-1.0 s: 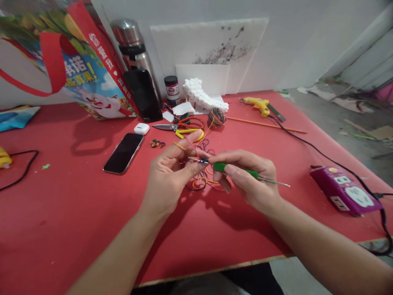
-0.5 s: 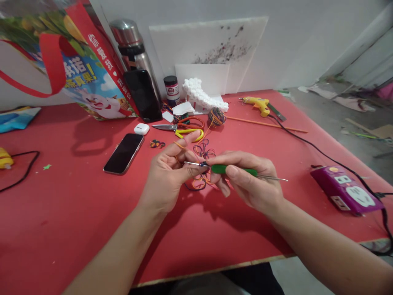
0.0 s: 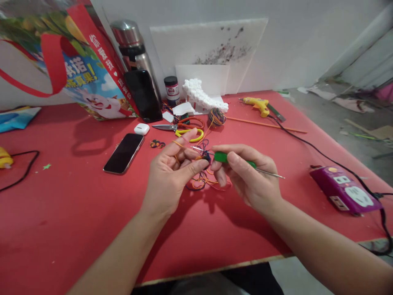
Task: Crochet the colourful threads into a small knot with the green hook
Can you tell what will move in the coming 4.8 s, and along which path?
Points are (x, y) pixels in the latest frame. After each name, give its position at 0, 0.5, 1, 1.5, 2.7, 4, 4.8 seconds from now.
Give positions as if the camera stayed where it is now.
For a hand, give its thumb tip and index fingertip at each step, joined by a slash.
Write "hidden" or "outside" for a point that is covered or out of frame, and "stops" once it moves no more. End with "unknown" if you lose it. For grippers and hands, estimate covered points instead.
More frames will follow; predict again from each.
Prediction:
green-handled crochet hook: (235, 161) (234, 161) (225, 168) (227, 167) (240, 169) (230, 157) (235, 160)
colourful thread crochet knot: (206, 158) (205, 157) (205, 158) (204, 160) (192, 162) (202, 157) (203, 164)
left hand: (216, 160)/(198, 131) (212, 157)/(199, 131) (217, 160)/(199, 132) (212, 159)/(195, 126) (200, 162)/(196, 130) (209, 158)/(201, 134) (214, 167)/(208, 138)
right hand: (227, 156)/(216, 150) (226, 158)/(215, 151) (215, 167)/(204, 154) (217, 164)/(206, 153) (225, 167)/(210, 160) (227, 150)/(215, 151) (233, 151)/(217, 154)

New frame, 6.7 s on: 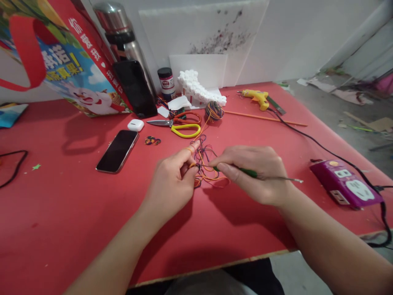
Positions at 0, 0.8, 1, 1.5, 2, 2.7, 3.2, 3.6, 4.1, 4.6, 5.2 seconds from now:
green-handled crochet hook: (239, 170) (209, 177) (208, 180) (215, 185) (241, 177) (243, 170) (246, 157) (245, 155) (241, 191) (251, 163) (246, 157)
colourful thread crochet knot: (197, 167) (192, 157) (195, 155) (191, 156) (194, 159) (194, 162) (199, 172) (200, 165) (195, 161) (196, 166) (201, 169)
left hand: (198, 167)/(204, 152) (193, 154)/(191, 137) (195, 152)/(194, 131) (188, 153)/(198, 156) (194, 158)/(205, 162) (196, 158)/(197, 162) (203, 170)/(204, 176) (201, 164)/(207, 168) (193, 158)/(196, 168) (198, 161)/(203, 169) (202, 165)/(208, 136)
right hand: (217, 163)/(209, 176) (203, 174)/(191, 164) (200, 174)/(191, 162) (203, 177)/(192, 168) (217, 167)/(205, 170) (220, 165)/(209, 171) (226, 152)/(222, 159) (227, 148)/(222, 156) (218, 177)/(204, 177) (227, 157)/(220, 161) (232, 150)/(226, 158)

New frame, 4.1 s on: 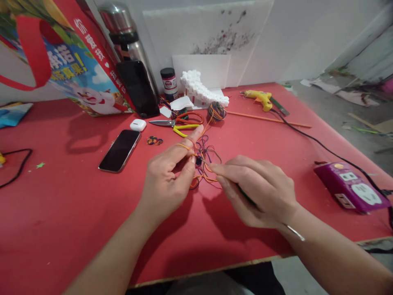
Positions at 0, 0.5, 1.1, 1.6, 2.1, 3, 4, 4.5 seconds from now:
green-handled crochet hook: (244, 193) (255, 165) (251, 159) (247, 159) (237, 161) (236, 157) (238, 158) (233, 169)
colourful thread crochet knot: (198, 161) (199, 166) (204, 170) (207, 163) (205, 167) (205, 158) (209, 160) (205, 168)
left hand: (196, 159)/(199, 169) (201, 162)/(206, 170) (205, 166)/(211, 136) (213, 164)/(208, 144) (215, 163)/(205, 136) (211, 157)/(194, 130) (216, 161)/(200, 132) (216, 159)/(201, 134)
right hand: (221, 178)/(207, 178) (231, 158)/(224, 163) (236, 151)/(230, 159) (240, 149)/(230, 155) (231, 151)/(222, 157) (230, 147)/(217, 148) (233, 149)/(219, 148) (223, 164)/(209, 162)

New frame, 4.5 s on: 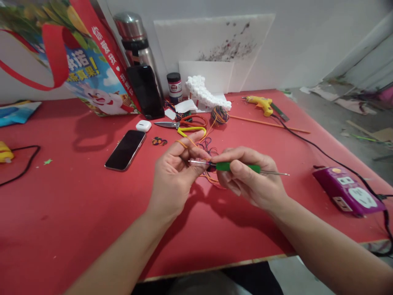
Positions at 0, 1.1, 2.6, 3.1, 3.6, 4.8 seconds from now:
green-handled crochet hook: (238, 167) (234, 161) (235, 172) (248, 172) (260, 170) (241, 155)
colourful thread crochet knot: (210, 166) (210, 158) (208, 165) (203, 164) (202, 168) (206, 161)
left hand: (221, 158)/(207, 134) (213, 155)/(198, 127) (219, 162)/(205, 133) (213, 158)/(203, 147) (216, 166)/(208, 156) (212, 157)/(212, 143)
right hand: (228, 162)/(215, 161) (226, 152)/(214, 151) (225, 169)/(211, 158) (232, 163)/(218, 160) (240, 162)/(227, 164) (238, 141)/(229, 151)

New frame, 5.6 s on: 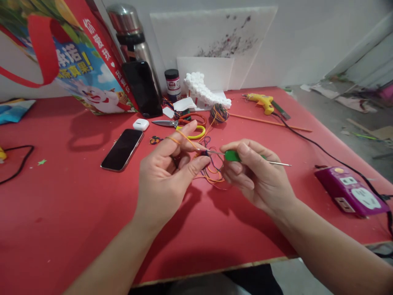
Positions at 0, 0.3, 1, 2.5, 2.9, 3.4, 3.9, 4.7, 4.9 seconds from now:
green-handled crochet hook: (241, 157) (235, 158) (239, 172) (252, 161) (255, 160) (254, 161) (254, 185) (218, 187) (220, 187)
colourful thread crochet knot: (205, 157) (206, 160) (211, 161) (217, 181) (215, 180) (210, 173) (206, 165) (201, 158) (201, 159)
left hand: (215, 157)/(206, 146) (214, 158)/(200, 130) (219, 156)/(203, 127) (217, 180)/(224, 150) (212, 179)/(223, 165) (207, 171)/(214, 164) (213, 160)/(205, 145) (200, 154)/(206, 138) (199, 154)/(210, 142)
right hand: (237, 143)/(226, 150) (232, 144)/(221, 151) (225, 161)/(214, 156) (254, 128)/(233, 166) (258, 128)/(234, 163) (249, 137)/(231, 163) (230, 168)/(215, 178) (202, 180)/(196, 165) (203, 180)/(198, 167)

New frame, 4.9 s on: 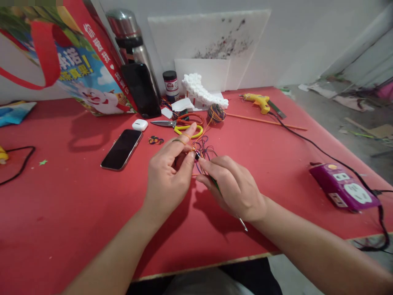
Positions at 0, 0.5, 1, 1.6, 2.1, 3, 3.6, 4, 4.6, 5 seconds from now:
green-handled crochet hook: (215, 183) (240, 178) (244, 163) (246, 155) (245, 155) (245, 155) (240, 155) (235, 163) (232, 156) (227, 153)
colourful thread crochet knot: (197, 157) (196, 159) (197, 162) (201, 168) (201, 169) (209, 172) (214, 162) (206, 163) (207, 163) (205, 161)
left hand: (196, 152)/(206, 140) (194, 155)/(202, 155) (197, 158)/(201, 166) (203, 167)/(216, 162) (201, 168)/(219, 157) (215, 168)/(218, 143) (217, 160)/(214, 149) (207, 154)/(205, 135) (212, 158)/(208, 133) (212, 159)/(200, 126)
right hand: (199, 177)/(194, 164) (214, 168)/(207, 170) (218, 155)/(221, 166) (223, 147)/(226, 160) (220, 151)/(224, 163) (229, 148)/(227, 159) (230, 144)/(223, 153) (222, 154)/(216, 163) (219, 147)/(216, 153) (218, 148)/(216, 151)

